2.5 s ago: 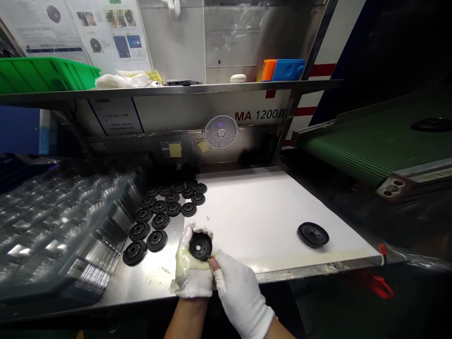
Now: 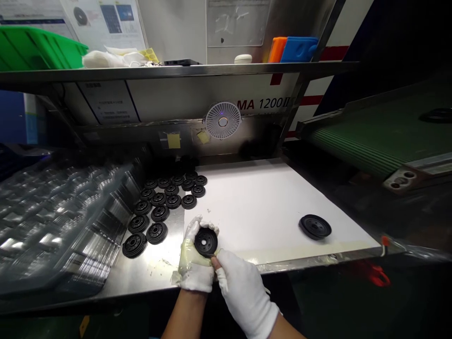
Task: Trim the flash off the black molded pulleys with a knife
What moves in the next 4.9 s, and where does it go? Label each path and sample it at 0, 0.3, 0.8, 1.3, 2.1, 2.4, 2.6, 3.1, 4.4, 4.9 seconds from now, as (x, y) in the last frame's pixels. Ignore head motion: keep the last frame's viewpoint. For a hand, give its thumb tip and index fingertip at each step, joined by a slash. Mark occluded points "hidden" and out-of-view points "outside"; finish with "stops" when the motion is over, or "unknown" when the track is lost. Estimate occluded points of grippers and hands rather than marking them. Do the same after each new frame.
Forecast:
utility knife: (213, 257) (222, 249) (222, 248) (220, 252) (216, 266) (226, 254) (218, 262) (217, 266) outside (435, 98)
black molded pulley: (206, 242) (207, 244) (207, 245) (207, 246) (205, 246) (203, 246) (204, 247) (203, 246) (173, 215) (173, 215)
black molded pulley: (437, 116) (437, 116) (437, 116) (437, 116) (437, 116) (437, 116) (437, 116) (437, 116) (437, 116) (394, 121)
right hand: (218, 259)/(217, 268) (226, 255)/(223, 261) (227, 254)/(224, 259) (225, 255)/(221, 262) (223, 263)/(226, 276) (229, 254)/(232, 267) (223, 261)/(226, 272) (221, 264)/(226, 278) outside (451, 70)/(451, 79)

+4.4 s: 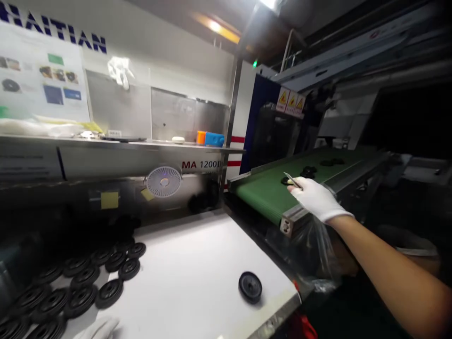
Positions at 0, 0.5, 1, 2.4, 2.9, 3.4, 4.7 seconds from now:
utility knife: (293, 181) (280, 175) (257, 178) outside outside outside outside
black molded pulley: (288, 181) (271, 185) (253, 189) outside outside outside outside
right hand: (290, 188)/(289, 186) (280, 163)/(282, 167) (253, 185)/(253, 186) outside outside outside outside

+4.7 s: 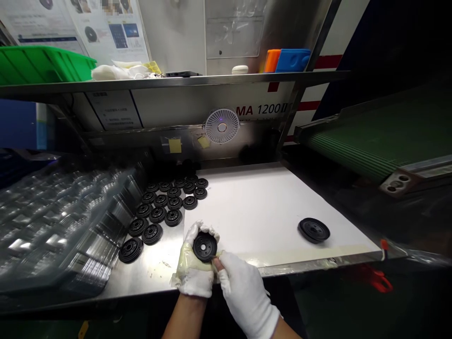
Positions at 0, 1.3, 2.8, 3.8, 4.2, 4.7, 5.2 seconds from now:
utility knife: (215, 257) (215, 262) (218, 261) (242, 250) (259, 270) (301, 268) (248, 252)
black molded pulley: (205, 247) (208, 246) (208, 250) (202, 249) (204, 251) (207, 256) (206, 268)
left hand: (200, 225)/(199, 225) (203, 228)/(202, 222) (203, 232)/(200, 226) (196, 232)/(196, 226) (194, 234)/(199, 225) (200, 235)/(212, 235) (201, 240)/(225, 263)
right hand: (221, 259)/(220, 269) (221, 265)/(220, 275) (225, 264)/(223, 273) (251, 265)/(235, 240) (251, 256)/(242, 238) (263, 254)/(256, 252) (221, 254)/(225, 282)

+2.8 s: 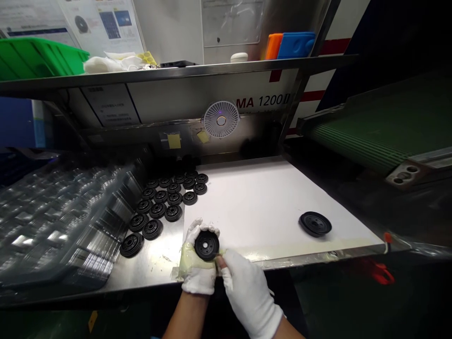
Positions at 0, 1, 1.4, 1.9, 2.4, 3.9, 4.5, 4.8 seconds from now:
utility knife: (218, 255) (241, 244) (258, 263) (300, 262) (245, 247) (250, 250) (253, 248) (254, 245)
black molded pulley: (207, 245) (201, 244) (202, 246) (206, 250) (204, 263) (207, 268) (207, 265) (204, 259)
left hand: (202, 227)/(199, 221) (195, 227)/(195, 221) (192, 229)/(197, 220) (199, 230)/(211, 229) (200, 234)/(223, 257) (201, 241)/(222, 267) (198, 238)/(222, 253) (211, 260)/(209, 245)
right hand: (224, 258)/(223, 267) (250, 259)/(234, 235) (250, 250)/(242, 232) (261, 248)/(254, 246) (218, 248)/(222, 276) (221, 251)/(227, 282) (224, 247)/(226, 272) (234, 242)/(236, 248)

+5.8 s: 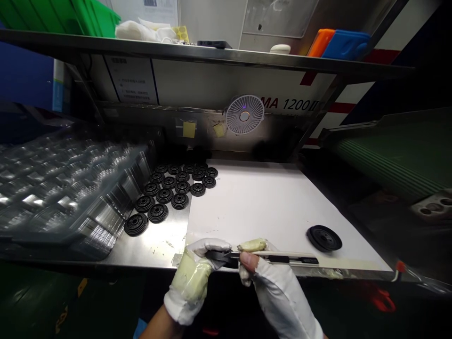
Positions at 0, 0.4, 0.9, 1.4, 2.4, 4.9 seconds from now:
utility knife: (273, 258) (275, 251) (270, 253) (273, 251) (283, 264) hidden
black molded pulley: (220, 257) (222, 269) (224, 278) (224, 277) (222, 275) (221, 313)
left hand: (226, 258)/(229, 246) (234, 273)/(239, 263) (237, 290)/(242, 276) (236, 291)/(244, 272) (233, 270)/(242, 266) outside/(219, 296)
right hand: (244, 251)/(250, 268) (247, 256)/(257, 274) (247, 269)/(248, 270) (249, 266)/(253, 272) (254, 273)/(260, 281) unknown

